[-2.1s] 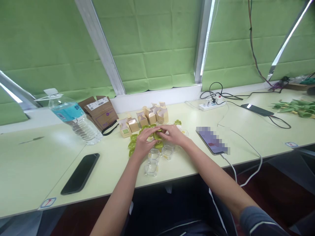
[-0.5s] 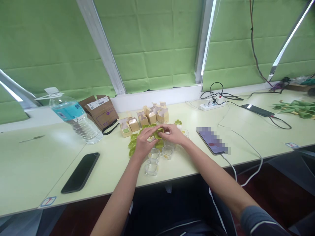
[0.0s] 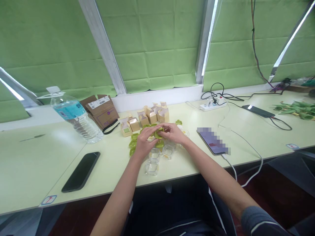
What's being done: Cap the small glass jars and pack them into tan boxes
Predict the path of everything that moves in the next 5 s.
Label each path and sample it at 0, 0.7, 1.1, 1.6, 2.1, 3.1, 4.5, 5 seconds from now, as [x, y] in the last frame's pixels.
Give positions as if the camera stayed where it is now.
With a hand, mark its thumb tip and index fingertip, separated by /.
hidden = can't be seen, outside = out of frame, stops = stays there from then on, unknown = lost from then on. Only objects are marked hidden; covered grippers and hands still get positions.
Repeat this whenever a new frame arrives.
small pinkish-white block: hidden hidden [165, 134] [164, 124] [160, 128] [158, 132] stops
left hand: [160, 137]/[161, 127] [160, 135]/[156, 125] [160, 135]/[156, 126] [159, 134]/[155, 125] [157, 135]/[156, 126] [159, 135]/[156, 128] [154, 132]/[156, 125] [153, 131]/[156, 127]
right hand: [159, 133]/[155, 130] [163, 136]/[165, 133] [164, 136]/[167, 134] [163, 126]/[162, 122] [160, 132]/[158, 125] [158, 135]/[158, 130] [156, 135]/[155, 129] [157, 135]/[153, 130]

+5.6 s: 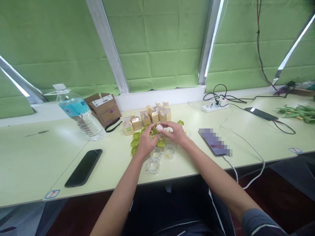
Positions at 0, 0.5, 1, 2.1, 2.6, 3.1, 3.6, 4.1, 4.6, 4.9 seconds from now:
green square lid: [155, 131] [155, 132] [156, 131] [153, 130] [154, 130] [158, 133] [161, 134] [156, 131] stops
small pinkish-white block: [159, 128] [159, 129] [159, 129] [156, 128] [157, 128] [162, 130] [165, 133] [159, 127] stops
small clear square jar: hidden hidden hidden hidden hidden hidden hidden [166, 134] [165, 129] [164, 126]
left hand: [157, 134]/[158, 124] [160, 134]/[159, 125] [160, 134]/[159, 125] [157, 133]/[155, 124] [158, 133]/[155, 124] [162, 136]/[160, 125] [166, 140]/[165, 128] [162, 134]/[157, 123] [160, 132]/[155, 122] [160, 133]/[155, 122]
right hand: [159, 132]/[158, 125] [160, 132]/[158, 126] [162, 129]/[159, 126] [170, 137]/[166, 139] [167, 137]/[167, 138] [166, 132]/[164, 132] [165, 129]/[165, 132] [164, 128]/[160, 126] [161, 135]/[160, 120] [163, 133]/[163, 120]

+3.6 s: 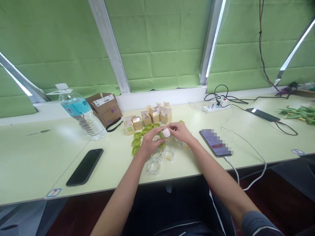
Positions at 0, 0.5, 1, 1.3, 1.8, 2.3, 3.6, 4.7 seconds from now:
green square lid: [162, 134] [157, 131] [155, 130] [155, 130] [157, 130] [158, 130] [159, 127] [167, 132]
small pinkish-white block: [166, 133] [161, 127] [158, 126] [158, 126] [161, 127] [162, 128] hidden hidden
small clear square jar: hidden [167, 134] [166, 129] [165, 126] [163, 127] [163, 128] [163, 126] [168, 136]
left hand: [167, 140]/[166, 128] [163, 134]/[158, 123] [161, 132]/[156, 122] [161, 132]/[156, 122] [162, 134]/[158, 122] [162, 135]/[158, 122] [156, 130]/[157, 127] [162, 137]/[163, 138]
right hand: [166, 129]/[166, 132] [165, 128]/[161, 126] [163, 135]/[161, 120] [164, 133]/[164, 120] [165, 132]/[162, 120] [163, 133]/[160, 122] [164, 131]/[161, 121] [166, 138]/[165, 130]

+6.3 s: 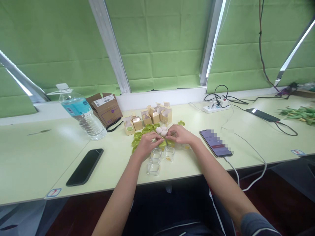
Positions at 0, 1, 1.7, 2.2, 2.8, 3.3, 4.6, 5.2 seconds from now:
left hand: [164, 140]/[162, 141] [156, 136]/[160, 135] [154, 136]/[157, 137] [154, 136]/[156, 137] [154, 139]/[155, 138] [153, 136]/[154, 137] [155, 132]/[154, 132] [155, 130]/[154, 124]
right hand: [167, 138]/[170, 139] [166, 132]/[171, 138] [165, 131]/[170, 137] [166, 131]/[172, 137] [166, 131]/[171, 137] [166, 131]/[171, 137] [167, 129]/[166, 128] [167, 126]/[165, 125]

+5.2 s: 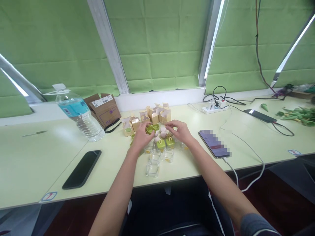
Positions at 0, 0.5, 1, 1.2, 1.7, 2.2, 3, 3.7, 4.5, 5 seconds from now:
green square lid: [150, 129] [158, 131] [160, 132] [161, 131] [162, 132] [163, 132] [163, 131] [163, 130] [165, 131] [165, 132]
left hand: [154, 131]/[153, 125] [162, 135]/[161, 125] [163, 137]/[162, 127] [163, 138]/[163, 126] [165, 138]/[164, 126] [164, 137]/[165, 127] [165, 136]/[165, 126] [163, 135]/[163, 125] [164, 135]/[165, 127] [163, 135]/[165, 127]
right hand: [166, 127]/[164, 126] [164, 131]/[164, 127] [164, 133]/[162, 130] [163, 133]/[162, 131] [165, 132]/[164, 134] [164, 132]/[163, 134] [164, 132]/[163, 133] [165, 128]/[164, 130] [164, 130]/[165, 132] [165, 131]/[167, 134]

